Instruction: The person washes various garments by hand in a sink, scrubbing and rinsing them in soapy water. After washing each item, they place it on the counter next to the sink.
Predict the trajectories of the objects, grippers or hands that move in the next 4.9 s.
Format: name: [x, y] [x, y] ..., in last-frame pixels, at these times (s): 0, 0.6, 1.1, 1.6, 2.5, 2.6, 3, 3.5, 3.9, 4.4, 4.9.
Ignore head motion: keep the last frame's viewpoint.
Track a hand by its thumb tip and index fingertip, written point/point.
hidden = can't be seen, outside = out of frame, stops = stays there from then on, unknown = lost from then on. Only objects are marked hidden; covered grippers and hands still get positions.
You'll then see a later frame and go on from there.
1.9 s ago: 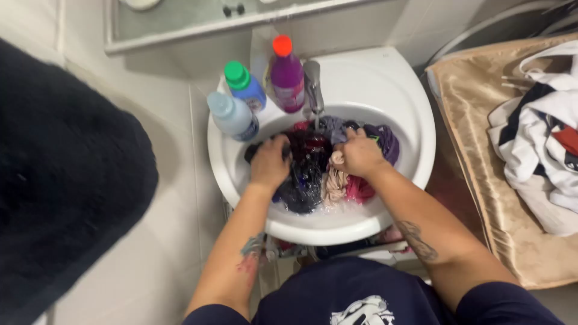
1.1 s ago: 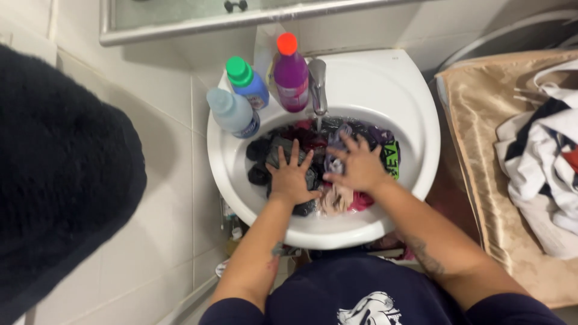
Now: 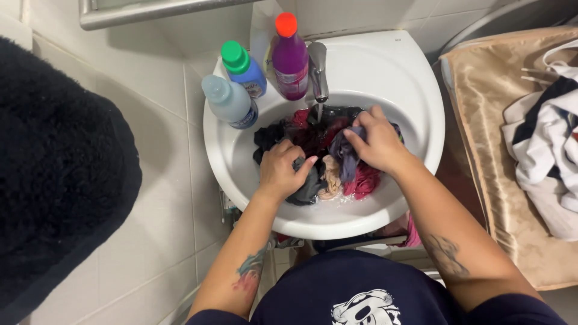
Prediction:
grey-purple underwear: [346, 149] [334, 127] [331, 127] [328, 125] [332, 130] [333, 130] [324, 123] [316, 130] [320, 118] [324, 152] [326, 125]
dark grey garment: [303, 176] [272, 142] [271, 138] [275, 146] stops
left hand: [313, 160]/[301, 159] [321, 176]/[309, 130] [326, 162]/[309, 121] [295, 123]/[320, 120] [263, 140]/[258, 131] [252, 144]/[250, 129] [324, 160]/[321, 136] [312, 144]/[311, 122] [303, 117]/[314, 107] [313, 143]/[321, 146] [297, 140]/[281, 119]
right hand: [346, 133]/[357, 127] [323, 155]/[324, 129] [323, 144]/[324, 116] [318, 124]/[338, 109] [400, 127]/[383, 108] [407, 114]/[390, 95] [329, 144]/[325, 125] [329, 128]/[323, 110] [332, 114]/[320, 85] [340, 118]/[342, 124] [344, 112]/[359, 107]

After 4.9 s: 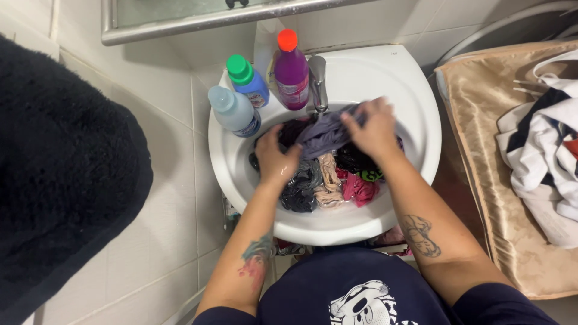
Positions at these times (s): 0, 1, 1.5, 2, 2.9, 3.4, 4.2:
grey-purple underwear: [325, 134] [321, 137] [324, 148] [322, 158] [320, 164] [325, 165] [374, 78]
left hand: [298, 148]/[282, 128] [338, 150]/[321, 123] [330, 133]/[323, 113] [310, 124]/[315, 138] [333, 127]/[327, 153] [320, 121]/[325, 141] [291, 164]/[292, 164]
right hand: [343, 121]/[357, 117] [310, 110]/[311, 110] [350, 140]/[318, 141] [312, 175]/[318, 155] [306, 178]/[308, 168] [318, 167]/[326, 164] [348, 122]/[357, 120]

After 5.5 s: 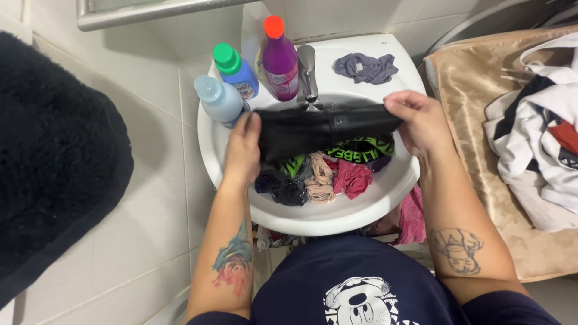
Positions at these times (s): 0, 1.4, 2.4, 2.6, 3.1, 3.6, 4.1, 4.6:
black underwear with green lettering: [323, 134] [328, 135] [319, 155] [318, 152] [312, 139] [299, 129] [318, 147] [313, 149]
left hand: [258, 118]/[258, 111] [328, 116]/[329, 108] [313, 154]/[305, 142] [314, 151]/[309, 139] [298, 141]/[287, 126] [297, 122]/[310, 116] [278, 140]/[279, 149] [316, 170]/[311, 140]
right hand: [389, 104]/[389, 101] [347, 118]/[330, 98] [314, 153]/[319, 139] [320, 150]/[321, 136] [312, 122]/[321, 117] [281, 151]/[296, 145] [364, 103]/[374, 112] [317, 147]/[324, 137]

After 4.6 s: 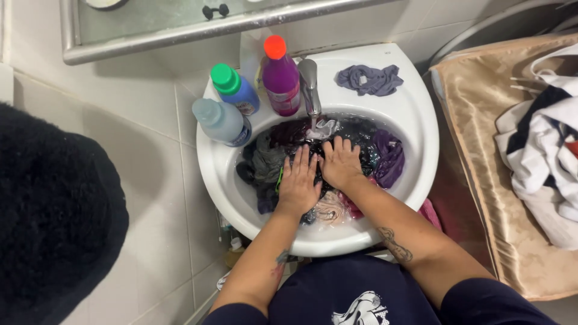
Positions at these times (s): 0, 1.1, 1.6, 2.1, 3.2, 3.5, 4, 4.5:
black underwear with green lettering: [316, 162] [294, 148] [333, 167] [319, 166] [352, 119] [331, 148] [321, 159] [331, 156]
left hand: [321, 184]/[314, 153] [280, 133]/[301, 126] [316, 160]/[307, 177] [318, 180]/[313, 153] [332, 155]/[316, 125] [350, 160]/[327, 128] [297, 137]/[313, 136] [308, 137]/[307, 132]
right hand: [321, 160]/[328, 149] [308, 164]/[298, 150] [354, 125]/[357, 128] [327, 168]/[327, 156] [433, 62]/[434, 58] [362, 121]/[327, 136] [318, 153]/[322, 151] [356, 128]/[330, 135]

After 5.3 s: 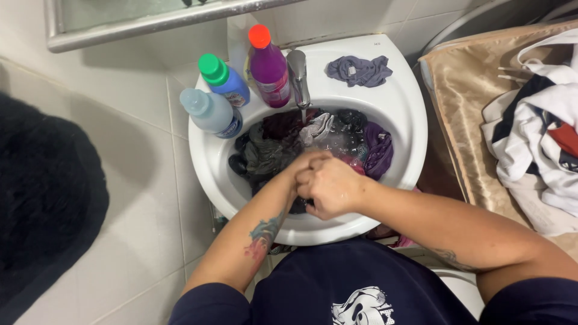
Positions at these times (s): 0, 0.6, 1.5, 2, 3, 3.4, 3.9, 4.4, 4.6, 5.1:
black underwear with green lettering: [312, 188] [353, 38] [356, 54] stops
pale lilac underwear: [317, 129] [317, 129] [298, 152] [276, 155] [309, 165] [301, 181] [309, 165] [304, 151] [306, 154] [291, 132]
left hand: [331, 156]/[334, 162] [301, 157]/[304, 160] [294, 163]/[296, 162] [289, 126]/[311, 123] [289, 157]/[284, 145] [271, 145]/[263, 147] [297, 137]/[313, 141] [296, 164]/[292, 146] [302, 165]/[299, 147] [294, 144]/[292, 132]
right hand: [312, 208]/[310, 197] [360, 50]/[365, 44] [305, 151]/[317, 144] [282, 159]/[292, 150] [327, 145]/[337, 145] [303, 125]/[299, 124] [297, 146]/[299, 149] [320, 150]/[322, 140] [320, 149]/[326, 133] [293, 119]/[301, 119]

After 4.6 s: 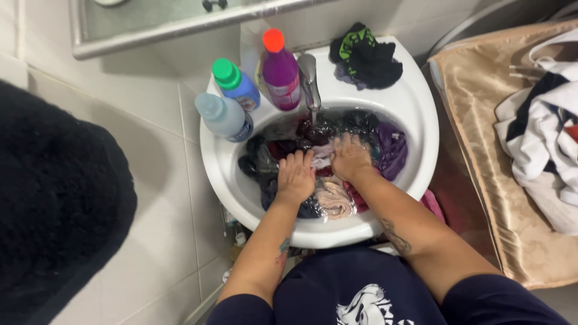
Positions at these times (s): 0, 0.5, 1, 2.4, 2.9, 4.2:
pale lilac underwear: [322, 156] [315, 129] [309, 161] [292, 157] [318, 157] [323, 162]
left hand: [313, 168]/[310, 150] [306, 148]/[303, 136] [302, 135]/[317, 134] [296, 129]/[312, 132] [304, 151]/[314, 157] [319, 183]/[311, 155]
right hand: [331, 152]/[336, 136] [309, 121]/[317, 122] [297, 160]/[299, 154] [282, 172]/[295, 160] [324, 109]/[313, 69] [332, 156]/[338, 150]

